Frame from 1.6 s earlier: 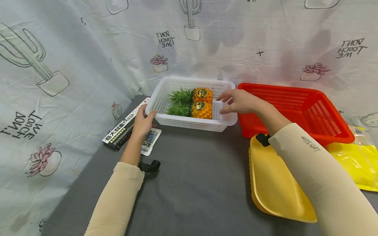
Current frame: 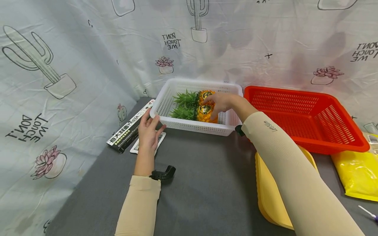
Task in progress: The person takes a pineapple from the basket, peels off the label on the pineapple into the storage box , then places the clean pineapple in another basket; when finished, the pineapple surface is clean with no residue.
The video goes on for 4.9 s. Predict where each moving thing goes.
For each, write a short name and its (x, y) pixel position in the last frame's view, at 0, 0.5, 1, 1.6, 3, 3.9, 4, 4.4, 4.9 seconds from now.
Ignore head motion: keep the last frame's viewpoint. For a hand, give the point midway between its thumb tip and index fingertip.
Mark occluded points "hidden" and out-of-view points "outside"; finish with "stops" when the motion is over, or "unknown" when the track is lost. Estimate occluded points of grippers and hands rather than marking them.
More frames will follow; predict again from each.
toy pineapple: (200, 114) (199, 114) (199, 114) (199, 114) (208, 108) (218, 118) (219, 121) (219, 133) (216, 150)
round black and yellow label: (204, 109) (205, 110) (205, 109) (204, 110) (216, 100) (230, 111) (231, 113) (231, 125) (227, 144)
right hand: (205, 112) (204, 111) (204, 112) (204, 113) (216, 102) (229, 112) (230, 115) (229, 129) (225, 147)

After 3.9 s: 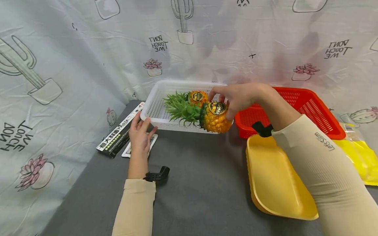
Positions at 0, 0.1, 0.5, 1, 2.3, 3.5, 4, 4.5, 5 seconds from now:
toy pineapple: (206, 116) (207, 118) (207, 130) (206, 146) (205, 153) (208, 154) stops
round black and yellow label: (217, 108) (218, 111) (218, 121) (215, 140) (214, 147) stops
left hand: (141, 114) (142, 113) (142, 114) (142, 114) (137, 116) (206, 145) (206, 151) stops
right hand: (217, 110) (218, 113) (217, 126) (215, 144) (213, 151) (216, 150) (214, 149) (214, 145) (213, 141)

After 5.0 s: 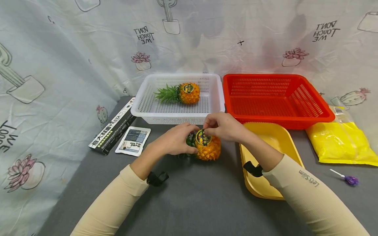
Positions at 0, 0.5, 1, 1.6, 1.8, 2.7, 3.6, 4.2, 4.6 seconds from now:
round black and yellow label: (203, 138) (206, 133) (217, 133) (237, 137) (240, 138) (251, 142) (251, 150) stops
right hand: (204, 133) (206, 128) (217, 128) (237, 131) (240, 132) (252, 136) (252, 146) stops

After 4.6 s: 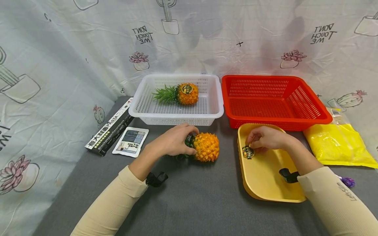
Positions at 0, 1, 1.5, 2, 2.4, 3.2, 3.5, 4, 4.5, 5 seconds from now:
toy pineapple: (198, 147) (198, 147) (198, 147) (197, 146) (197, 145) (198, 144) (197, 145) (203, 146) (214, 144) (229, 136)
left hand: (196, 144) (196, 143) (196, 143) (196, 143) (196, 142) (196, 141) (196, 141) (185, 126) (178, 117) (178, 115)
right hand: (249, 147) (231, 133) (210, 138) (205, 144) (204, 145) (202, 147) (201, 146) (210, 145) (224, 144) (238, 138)

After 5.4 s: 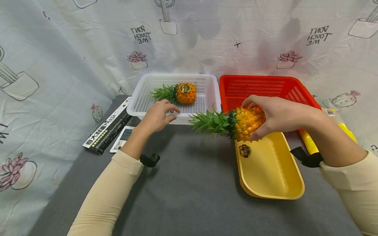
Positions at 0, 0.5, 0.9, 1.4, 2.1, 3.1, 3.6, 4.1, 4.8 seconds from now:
toy pineapple: (237, 124) (245, 110) (255, 98) (259, 93) (260, 96) (259, 93) (262, 94) (257, 96) (257, 96)
right hand: (245, 124) (255, 110) (264, 98) (269, 93) (268, 96) (269, 92) (272, 93) unknown

